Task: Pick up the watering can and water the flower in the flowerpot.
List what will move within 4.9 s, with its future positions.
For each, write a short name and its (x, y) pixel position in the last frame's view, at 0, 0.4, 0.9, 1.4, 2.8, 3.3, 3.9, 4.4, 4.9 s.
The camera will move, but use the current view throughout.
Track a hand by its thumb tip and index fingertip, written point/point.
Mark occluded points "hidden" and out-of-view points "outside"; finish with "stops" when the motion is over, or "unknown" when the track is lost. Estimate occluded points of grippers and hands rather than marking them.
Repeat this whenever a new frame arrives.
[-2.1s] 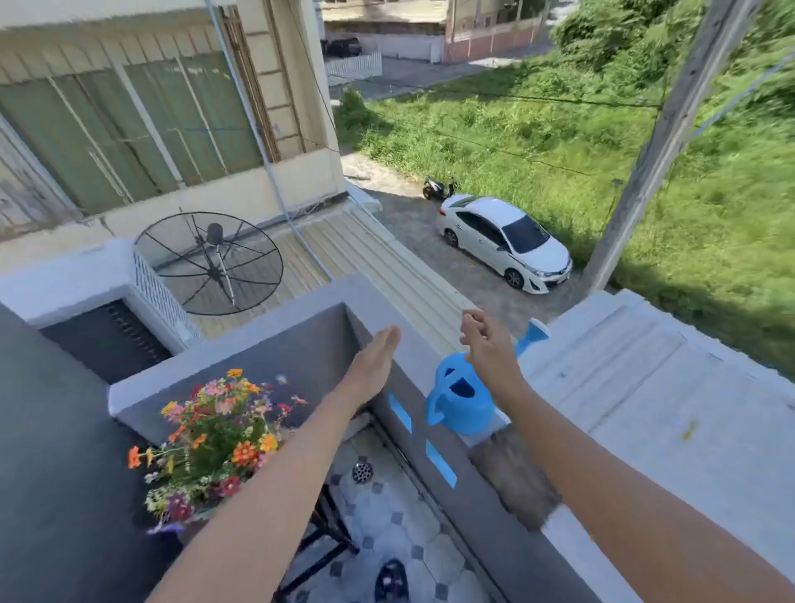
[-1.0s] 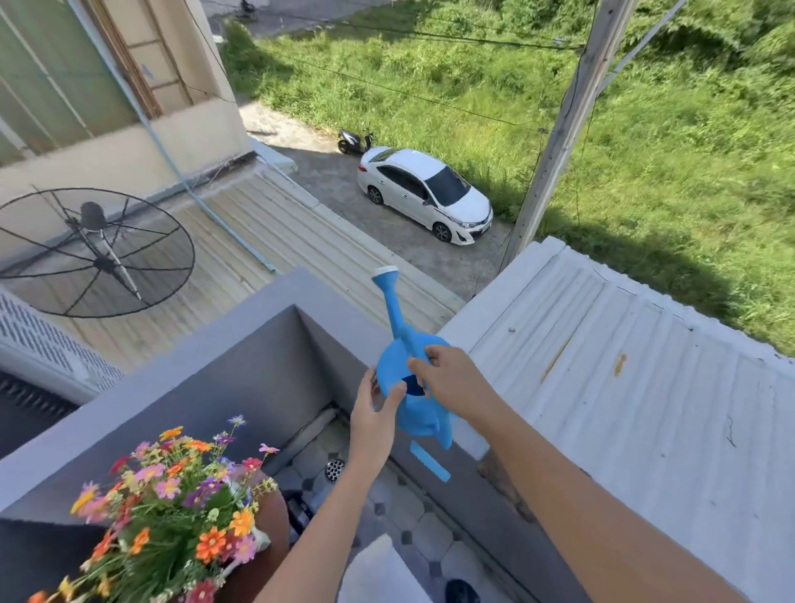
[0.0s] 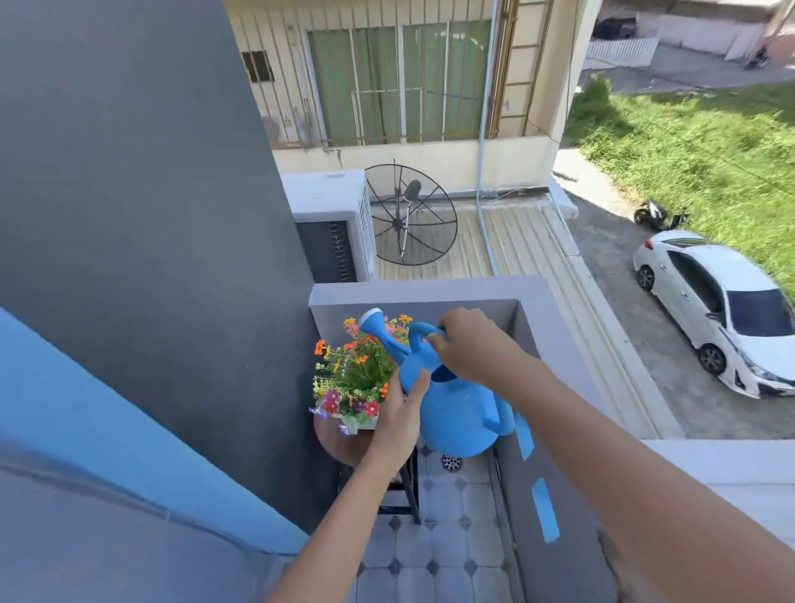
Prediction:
blue watering can: (452, 400) (428, 403) (413, 395) (458, 412) (444, 447) (476, 453) (482, 441) (457, 410) (409, 418)
left hand: (429, 369)/(429, 361) (404, 359)/(418, 368) (398, 349)/(417, 359) (440, 359)/(460, 372) (420, 399)/(437, 413) (449, 398)/(461, 422) (459, 387)/(466, 401) (435, 358)/(455, 375) (380, 369)/(397, 391)
right hand: (438, 334)/(455, 346) (416, 323)/(425, 324) (403, 313)/(414, 317) (443, 321)/(461, 335) (408, 350)/(434, 361) (445, 354)/(467, 360) (461, 347)/(479, 350) (438, 320)/(455, 327) (380, 329)/(402, 341)

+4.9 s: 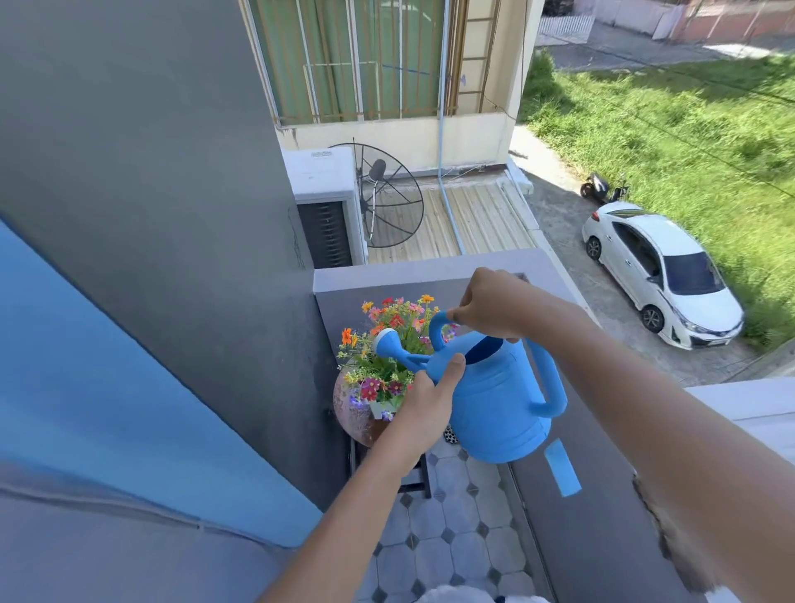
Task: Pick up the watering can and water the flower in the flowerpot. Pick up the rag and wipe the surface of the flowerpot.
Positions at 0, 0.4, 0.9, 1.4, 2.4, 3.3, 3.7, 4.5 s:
blue watering can: (492, 395) (497, 399) (535, 392) (585, 395) (645, 393) stops
brown rag: (668, 537) (668, 537) (668, 537) (668, 537) (668, 537) (718, 517) (711, 515) (523, 448)
left hand: (463, 349)/(477, 370) (473, 354)/(485, 366) (531, 346)/(509, 359) (590, 364)/(581, 364) (631, 372)/(634, 370) (689, 491)/(655, 478) (682, 511)/(671, 516) (537, 408)/(542, 415)
right hand: (453, 308)/(476, 319) (470, 310)/(504, 316) (528, 301)/(562, 319) (629, 345)/(613, 364) (669, 377)/(653, 381) (722, 523)/(739, 518) (734, 545)/(734, 551) (522, 446)/(520, 429)

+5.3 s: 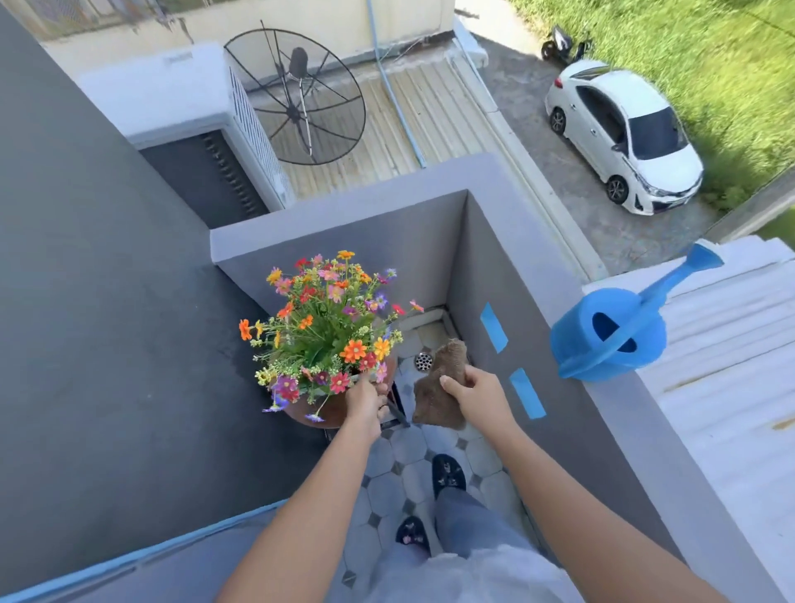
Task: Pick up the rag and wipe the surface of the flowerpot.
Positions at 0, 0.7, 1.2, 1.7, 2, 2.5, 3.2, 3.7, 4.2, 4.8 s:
white flowerpot with colorful flowers: (329, 338) (323, 325) (337, 270) (321, 233) (330, 225) (313, 228) (315, 214) (322, 217) (318, 219) (326, 228)
brown rag: (441, 388) (432, 341) (425, 251) (408, 252) (443, 184) (416, 222) (409, 294) (426, 253) (439, 259) (444, 244)
left hand: (369, 378)/(380, 379) (347, 371)/(359, 363) (342, 337)/(358, 326) (349, 295)/(363, 293) (358, 292)/(373, 289) (355, 296)/(367, 289) (348, 283)/(361, 278) (365, 279)/(385, 279) (362, 294)/(377, 291) (371, 301)/(382, 291)
right hand: (443, 378)/(441, 385) (437, 332)/(427, 335) (420, 255)/(419, 247) (396, 273)/(397, 286) (433, 215)/(433, 202) (399, 256)/(392, 249) (415, 327)/(396, 311) (414, 258)/(407, 238) (423, 268)/(416, 245) (443, 233)/(439, 216)

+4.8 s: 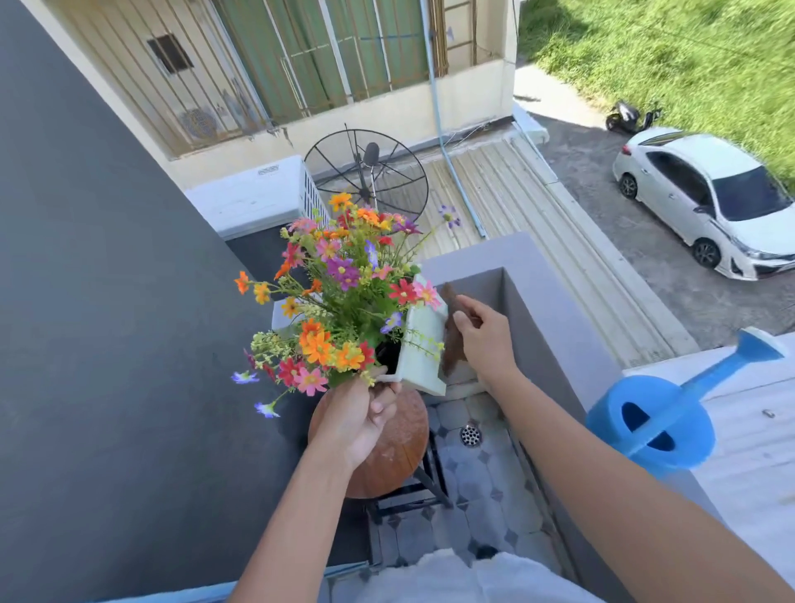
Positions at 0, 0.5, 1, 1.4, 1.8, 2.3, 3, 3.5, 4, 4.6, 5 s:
white flowerpot with colorful flowers: (354, 308) (341, 297) (328, 301) (351, 295) (366, 305) (384, 302) (378, 292) (354, 278) (352, 287) (339, 287) (339, 295)
brown rag: (452, 329) (419, 325) (435, 289) (451, 321) (467, 344) (452, 375) (439, 333) (410, 352) (425, 336) (405, 354) (451, 297)
left hand: (381, 380)/(390, 372) (363, 362)/(377, 353) (350, 368)/(355, 372) (324, 357)/(334, 365) (325, 362)/(333, 378) (306, 331)/(324, 353) (373, 342)/(389, 365) (368, 336)/(375, 351) (374, 342)/(390, 353) (361, 337)/(380, 342) (366, 347)/(374, 352)
right hand: (459, 315)/(457, 299) (419, 347)/(408, 328) (455, 289)/(446, 267) (437, 287)/(433, 294) (428, 299)/(427, 309) (431, 309)/(467, 328) (413, 336)/(442, 352) (424, 315)/(418, 319) (427, 287)/(431, 262) (405, 316)/(404, 291) (447, 284)/(452, 264)

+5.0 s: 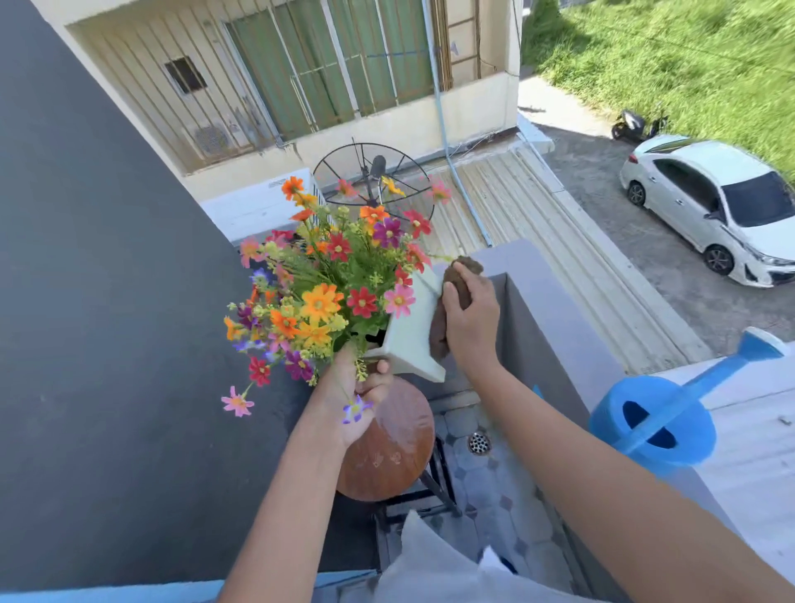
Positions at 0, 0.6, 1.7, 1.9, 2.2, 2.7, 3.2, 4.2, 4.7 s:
white flowerpot with colorful flowers: (345, 296) (327, 277) (374, 292) (391, 279) (386, 260) (369, 272) (355, 277) (288, 302) (288, 303)
brown rag: (452, 298) (399, 336) (480, 322) (468, 327) (451, 323) (433, 331) (433, 306) (386, 337) (340, 447)
left hand: (371, 345)/(379, 350) (353, 325)/(365, 333) unknown
right hand: (448, 286)/(453, 267) (392, 320)/(389, 293) (459, 281)/(462, 270) (457, 286)/(458, 276) (443, 279)/(451, 268) (428, 306)/(441, 277) (423, 317)/(422, 291) (382, 340)/(379, 327) (347, 462)/(332, 448)

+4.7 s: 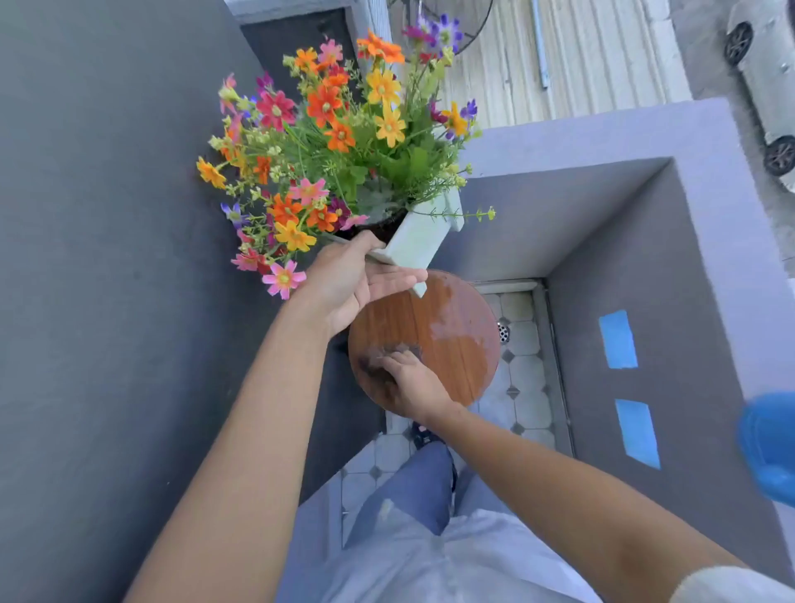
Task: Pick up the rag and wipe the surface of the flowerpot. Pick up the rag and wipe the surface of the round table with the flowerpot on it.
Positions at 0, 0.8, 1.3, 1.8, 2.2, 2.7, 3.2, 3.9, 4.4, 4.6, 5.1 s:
white flowerpot with colorful flowers: (348, 168) (341, 184) (334, 180) (335, 159) (335, 171) (329, 170) (335, 178) (350, 191) (344, 192) stops
brown rag: (385, 366) (439, 315) (425, 287) (368, 379) (392, 284) (419, 265) (404, 354) (401, 390) (428, 370) (422, 399) (469, 355)
left hand: (384, 247)/(395, 249) (372, 261)/(377, 265) (365, 244)/(378, 242) (370, 214)/(383, 216) (360, 223)/(368, 224) (357, 221)/(366, 222) (367, 231)/(381, 232) (383, 246)/(404, 253) (383, 245)/(398, 250) stops
right hand: (394, 385)/(375, 365) (450, 339)/(432, 316) (435, 307)/(418, 290) (390, 394)/(368, 384) (404, 311)/(388, 288) (425, 296)/(417, 277) (424, 382)/(404, 353) (423, 420)/(401, 394) (446, 403)/(427, 376) (443, 429)/(421, 405) (477, 390)/(463, 362)

